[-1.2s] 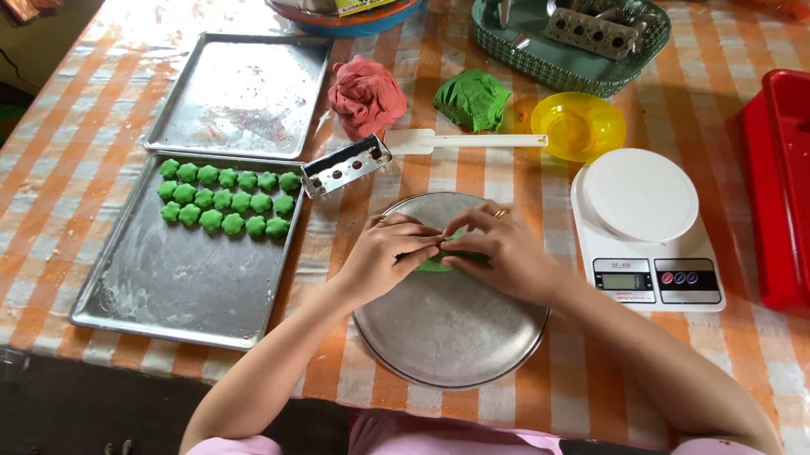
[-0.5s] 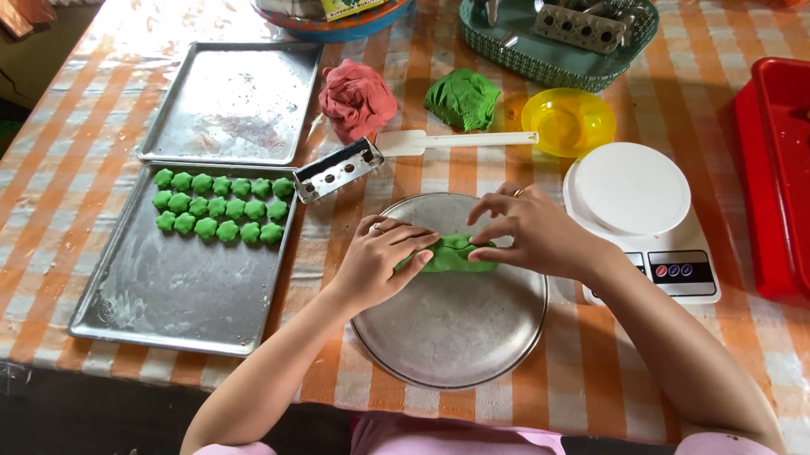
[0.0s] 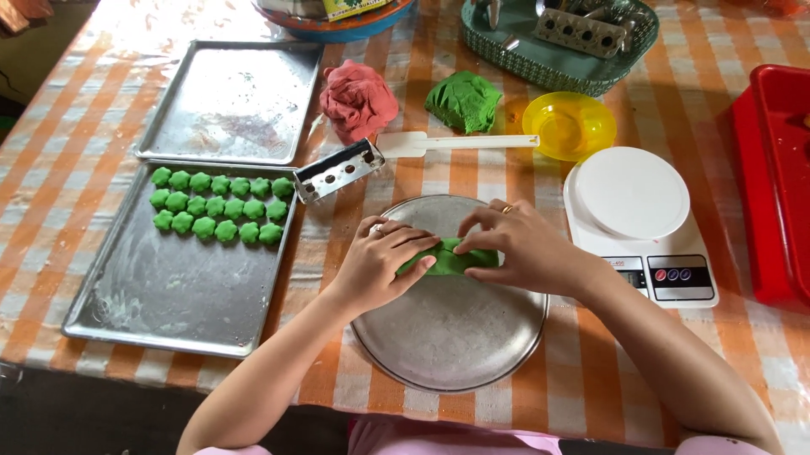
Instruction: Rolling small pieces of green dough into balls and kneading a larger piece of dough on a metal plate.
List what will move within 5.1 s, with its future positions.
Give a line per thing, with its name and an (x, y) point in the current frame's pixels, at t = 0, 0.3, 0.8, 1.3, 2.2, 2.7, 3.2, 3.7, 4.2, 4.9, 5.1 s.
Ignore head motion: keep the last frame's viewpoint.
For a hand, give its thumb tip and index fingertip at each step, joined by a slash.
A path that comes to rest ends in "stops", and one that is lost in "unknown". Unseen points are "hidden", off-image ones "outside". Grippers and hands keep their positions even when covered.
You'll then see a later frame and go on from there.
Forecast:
green dough log: (449, 257) (450, 258) (434, 258) (444, 237) (450, 237) (452, 237) (456, 235) (455, 236) (452, 237) (451, 240) (447, 247)
left hand: (433, 256)/(438, 242) (441, 275)/(439, 236) (428, 251)/(430, 226) (446, 296)/(437, 266) (445, 282)/(436, 274) (449, 267)/(443, 257) (449, 281)/(443, 267) (447, 279)/(443, 268) (437, 271)/(431, 262) (432, 249)/(423, 254) (433, 249)/(434, 260)
right hand: (464, 275)/(464, 258) (467, 292)/(463, 240) (448, 293)/(432, 259) (454, 289)/(457, 263) (456, 287)/(459, 271) (462, 276)/(452, 269) (462, 267)/(475, 273) (467, 293)/(452, 261) (455, 277)/(447, 268) (445, 256)/(467, 208) (444, 244)/(453, 199)

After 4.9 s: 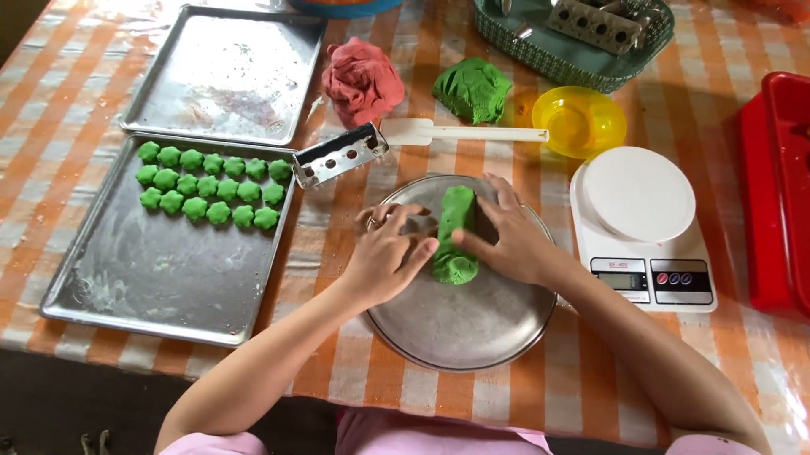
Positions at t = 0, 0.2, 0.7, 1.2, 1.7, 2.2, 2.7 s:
green dough log: (456, 235) (452, 242) (446, 266) (450, 272) (452, 276) stops
round metal plate: (461, 272) (463, 279) (460, 287) (463, 296) (465, 299) stops
left hand: (436, 244)/(425, 248) (438, 244)/(437, 254) (434, 249)/(429, 213) (435, 240)/(440, 223) (430, 238)/(435, 242) (427, 240)/(435, 240) (428, 250)/(429, 243)
right hand: (450, 251)/(472, 202) (449, 239)/(459, 193) (443, 251)/(437, 219) (438, 239)/(435, 220) (457, 237)/(446, 235) (464, 242)/(448, 237) (466, 249)/(456, 244)

